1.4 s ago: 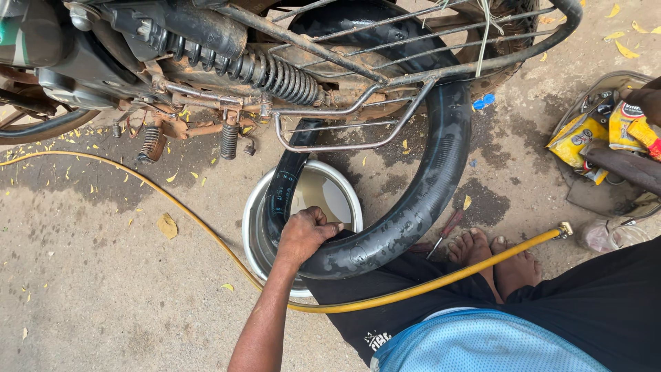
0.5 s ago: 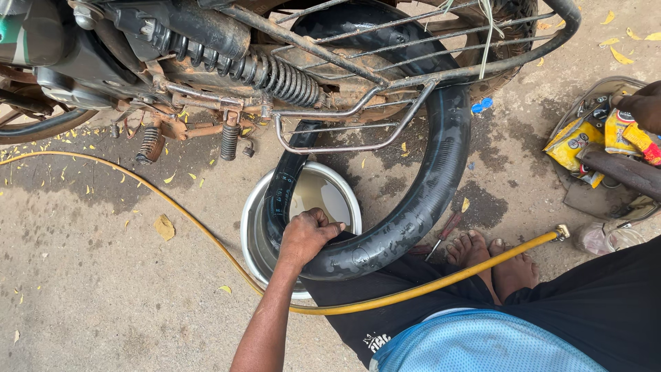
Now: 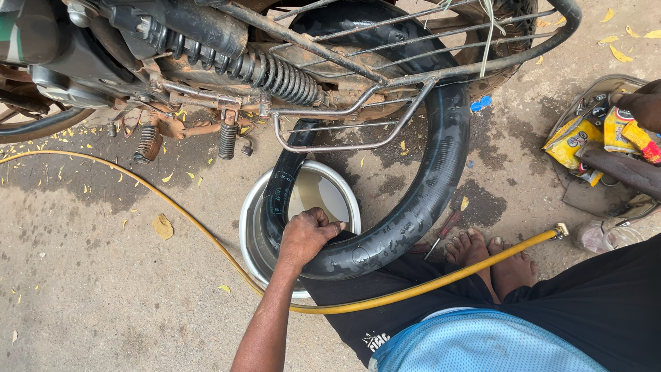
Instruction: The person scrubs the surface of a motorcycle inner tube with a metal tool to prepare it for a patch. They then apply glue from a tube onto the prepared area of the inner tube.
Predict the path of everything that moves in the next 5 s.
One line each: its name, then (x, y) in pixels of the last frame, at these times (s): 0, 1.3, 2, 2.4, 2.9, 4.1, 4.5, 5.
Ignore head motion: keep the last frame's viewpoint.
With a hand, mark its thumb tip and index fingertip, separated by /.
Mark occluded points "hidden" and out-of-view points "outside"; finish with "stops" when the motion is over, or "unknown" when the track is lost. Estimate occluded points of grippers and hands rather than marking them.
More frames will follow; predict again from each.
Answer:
small blue tube patch: (480, 103) (480, 103) (480, 103) (480, 103) hidden (498, 107) (523, 105) (552, 109)
black motorcycle inner tube: (438, 177) (421, 201) (427, 198) (430, 189) (413, 205) (410, 206) (420, 193) (425, 186)
left hand: (344, 228)/(327, 233) (337, 230)/(321, 242) (341, 231)/(325, 241) (341, 231)/(323, 244) (330, 236)/(311, 248) (333, 233)/(313, 245) (340, 223)/(321, 235) (345, 218)/(330, 226)
right hand: (590, 126)/(608, 138) outside (650, 119)/(656, 123) (644, 85)/(644, 85) (478, 111)/(489, 95) (495, 109)/(493, 110) (513, 97)/(514, 87) (584, 82)/(550, 91)

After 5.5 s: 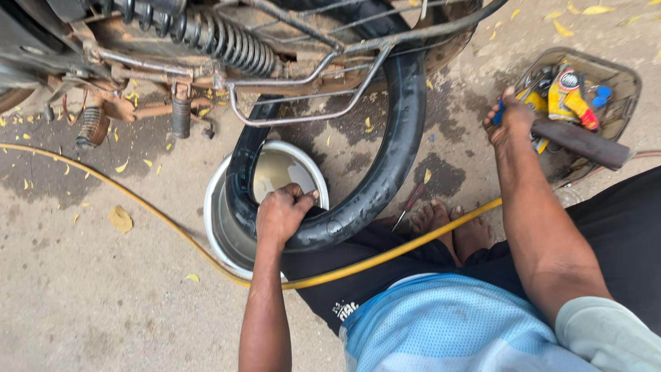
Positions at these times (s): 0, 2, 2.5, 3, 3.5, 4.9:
small blue tube patch: (498, 113) (476, 101) (468, 115) (398, 220) (384, 229) (505, 146)
black motorcycle inner tube: (397, 155) (410, 113) (389, 163) (418, 108) stops
left hand: (314, 194)/(301, 205) (324, 184)/(311, 187) (298, 185)/(285, 179) (353, 208)/(329, 144) (318, 181)/(382, 122) (521, 104)/(526, 110)
right hand: (511, 79)/(500, 93) (460, 69)/(460, 74) (503, 78)/(465, 94) (391, 234)/(386, 200) (432, 272)/(368, 214) (515, 157)/(515, 142)

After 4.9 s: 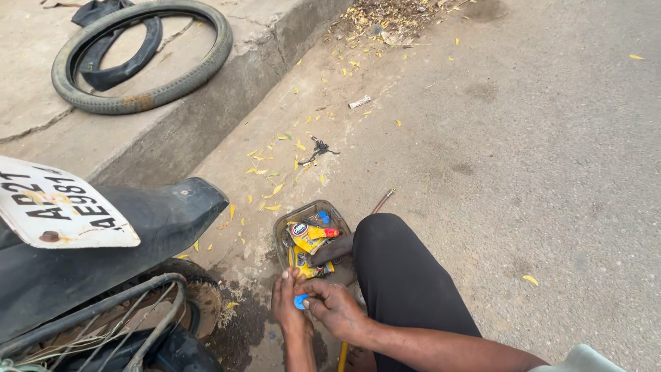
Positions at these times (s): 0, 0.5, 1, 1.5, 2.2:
small blue tube patch: (301, 302) (296, 326) (298, 333) (294, 339) (285, 347)
left hand: (281, 273)/(290, 269) (294, 335)/(297, 327) (297, 342)/(298, 336) (293, 349)/(294, 341) (284, 352)/(284, 346)
right hand: (308, 305)/(299, 298) (298, 318)/(296, 318) (299, 327)/(293, 324) (297, 333)/(288, 335) (296, 356)/(291, 347)

